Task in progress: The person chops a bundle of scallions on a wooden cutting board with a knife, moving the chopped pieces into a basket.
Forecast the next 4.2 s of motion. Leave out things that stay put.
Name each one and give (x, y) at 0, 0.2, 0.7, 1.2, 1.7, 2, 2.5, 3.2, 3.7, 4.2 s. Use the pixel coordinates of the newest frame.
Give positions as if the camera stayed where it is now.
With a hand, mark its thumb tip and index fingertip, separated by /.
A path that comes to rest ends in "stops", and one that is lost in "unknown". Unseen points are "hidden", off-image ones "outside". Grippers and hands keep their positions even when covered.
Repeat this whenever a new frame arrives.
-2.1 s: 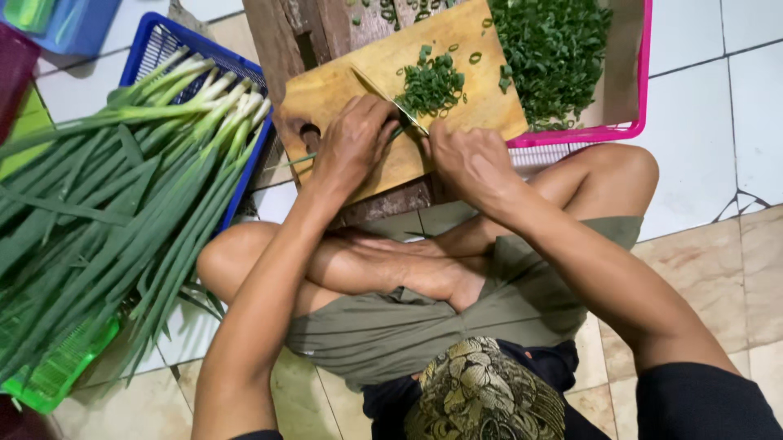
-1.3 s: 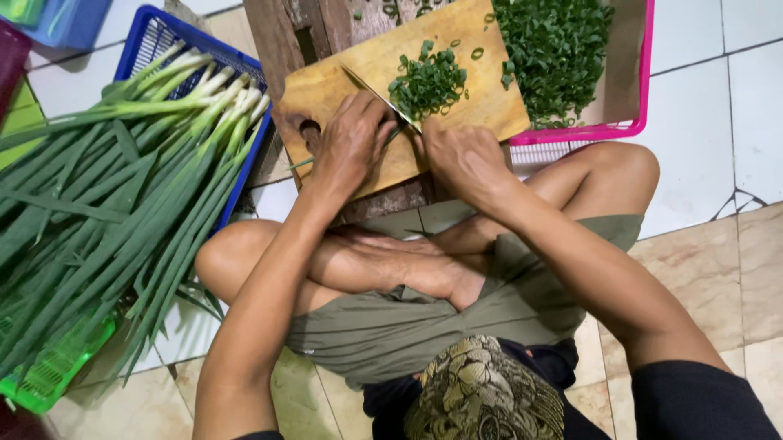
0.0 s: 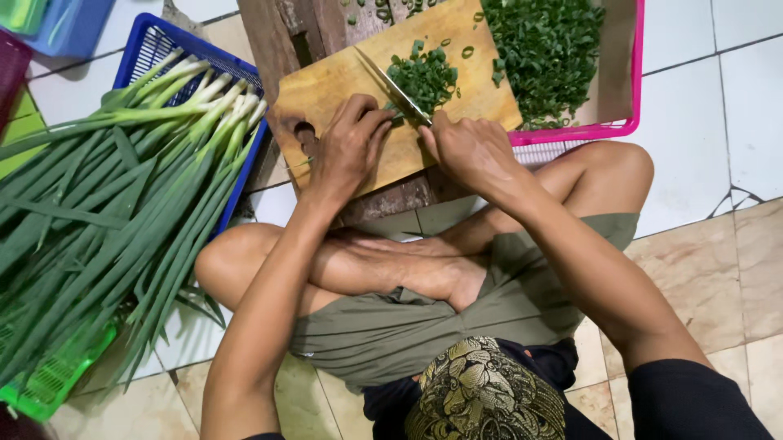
white-handled kitchen knife: (410, 103) (404, 114) (391, 115) (390, 114) (384, 116) (381, 122) (420, 96) (406, 100) (393, 102) (389, 110)
bunch of scallion leaves: (373, 125) (374, 124) (365, 132) (367, 129) (366, 132) (366, 135) (388, 114) (384, 115) (381, 119) (377, 124)
pile of chopped scallions: (423, 78) (423, 78) (423, 78) (423, 78) (423, 78) (423, 78) (428, 62) (418, 65) stops
left hand: (390, 119)/(389, 117) (384, 120)/(374, 103) (383, 125)/(379, 123) (385, 123)/(377, 122) (379, 130)/(375, 125) (379, 130)/(370, 128) (396, 119)/(394, 105) (395, 120)/(388, 115) (391, 124)/(387, 120) (385, 126)/(380, 119)
right hand: (421, 132)/(444, 136) (416, 140)/(441, 138) (412, 142)/(427, 142) (405, 142)/(426, 139) (393, 141)/(419, 141) (396, 150)/(417, 150) (421, 126)/(451, 133) (420, 128)/(442, 128) (406, 130)/(426, 130) (405, 137)/(424, 133)

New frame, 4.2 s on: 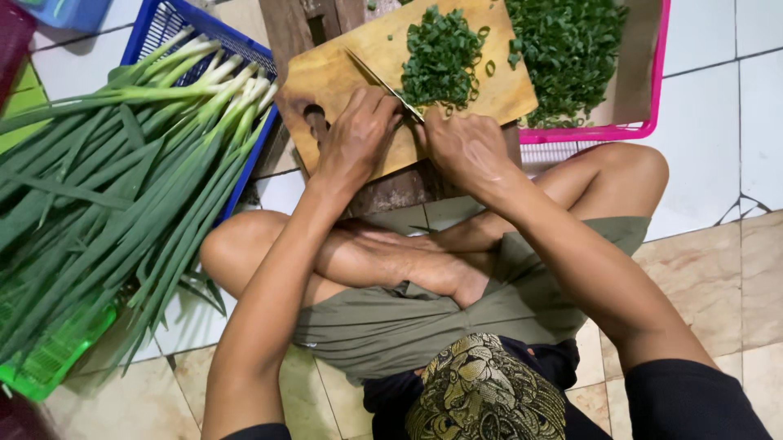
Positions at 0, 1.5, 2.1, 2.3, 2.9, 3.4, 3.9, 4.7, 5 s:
white-handled kitchen knife: (404, 103) (396, 110) (391, 114) (388, 107) (387, 102) (411, 90) (394, 99) (392, 107) (387, 110)
left hand: (398, 119)/(394, 112) (390, 124)/(386, 120) (386, 128)/(381, 126) (386, 123)/(382, 121) (389, 126)/(378, 126) (392, 120)/(390, 119) (391, 114)/(386, 112) (388, 118)/(378, 116) (384, 122)/(376, 119)
right hand: (418, 130)/(438, 127) (418, 140)/(435, 134) (407, 143)/(430, 138) (403, 133)/(425, 131) (404, 131)/(426, 127) (416, 120)/(443, 123) (407, 126)/(429, 128) (409, 134)/(427, 131) (403, 137)/(423, 134)

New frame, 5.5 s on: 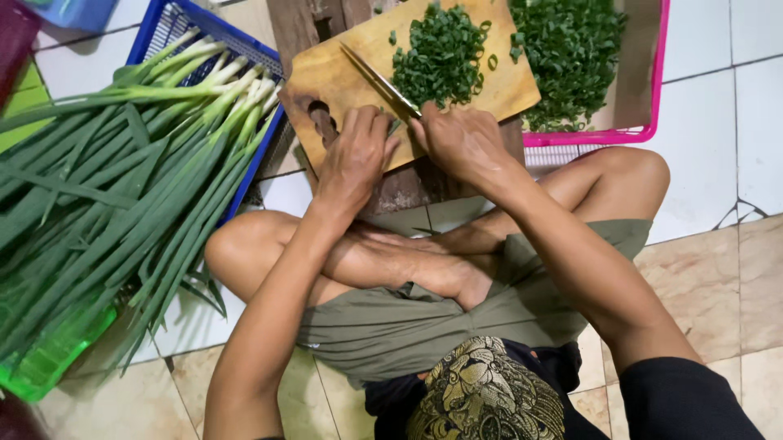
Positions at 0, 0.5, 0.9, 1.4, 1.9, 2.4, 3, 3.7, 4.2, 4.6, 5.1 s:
white-handled kitchen knife: (400, 99) (387, 109) (388, 105) (384, 113) (394, 109) (387, 113) (380, 112) (376, 116) (385, 110) (382, 124) (399, 119)
wooden cutting board: (410, 81) (410, 81) (410, 81) (410, 81) (410, 81) (410, 81) (410, 81) (410, 81) (410, 81) (413, 80) (436, 68)
bunch of scallion leaves: (389, 126) (377, 120) (378, 121) (375, 123) (379, 119) (376, 122) (369, 129) (364, 133) hidden hidden hidden
left hand: (397, 138)/(389, 127) (383, 124)/(378, 120) (384, 128)/(379, 125) (381, 129)/(373, 129) (388, 124)/(376, 117) (387, 125)/(378, 122) (381, 135)/(367, 133) (370, 140)/(361, 140) (372, 130)/(361, 138) (312, 113)/(276, 91) (336, 103)/(287, 74)
right hand: (409, 122)/(433, 124) (404, 133)/(423, 134) (404, 130)/(423, 124) (396, 136)/(418, 135) (406, 135)/(433, 136) (402, 141)/(422, 141) (393, 137)/(418, 138) (387, 138)/(411, 141) (391, 139)/(417, 143) (391, 150)/(412, 154) (410, 144)/(429, 154)

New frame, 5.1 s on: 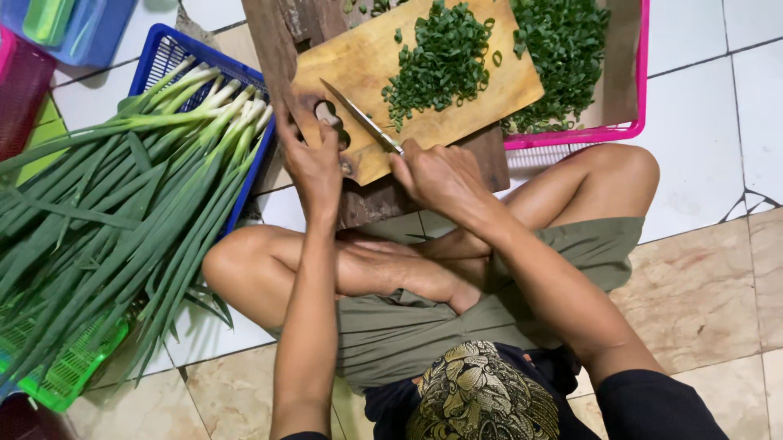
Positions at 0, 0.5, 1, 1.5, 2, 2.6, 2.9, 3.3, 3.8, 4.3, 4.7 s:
white-handled kitchen knife: (380, 134) (465, 83) (492, 60) (528, 67) (532, 58) (537, 73) (542, 74) (578, 50) (514, 79) (461, 105) (424, 104)
wooden cutting board: (414, 83) (439, 68) (451, 59) (426, 61) (415, 73) (428, 48) (429, 41) (412, 52) (417, 79) (426, 96) (405, 93)
pile of chopped scallions: (440, 60) (485, 39) (553, 36) hidden hidden hidden hidden hidden hidden hidden hidden
left hand: (323, 121)/(273, 97) (338, 90)/(313, 82) (367, 53)/(327, 33) (320, 65)/(286, 43) (296, 78)/(278, 50) (303, 29)/outside (304, 18)/outside (285, 59)/(251, 33) (297, 103)/(277, 85) (326, 128)/(291, 111) (311, 108)/(276, 89)
right hand: (392, 158)/(413, 166) (465, 106)/(487, 118) (502, 77)/(512, 105) (535, 83)/(539, 111) (547, 73)/(557, 72) (546, 83)/(554, 67) (563, 84)/(566, 69) (601, 67)/(605, 57) (540, 94)/(522, 112) (477, 137)/(487, 130) (435, 127)/(440, 115)

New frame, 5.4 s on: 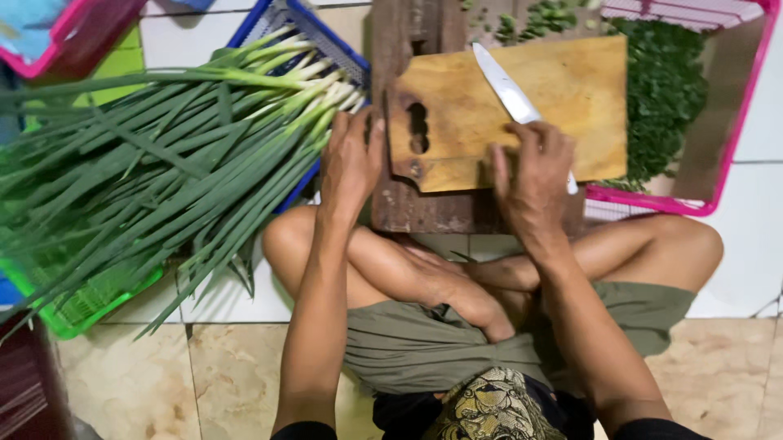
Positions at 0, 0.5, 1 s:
white-handled kitchen knife: (524, 115) (552, 132) (552, 132)
left hand: (379, 123)/(371, 110) (332, 128)/(312, 91) (336, 125)/(320, 101)
right hand: (495, 145)/(509, 128) (352, 117)/(341, 90) (359, 101)/(337, 83)

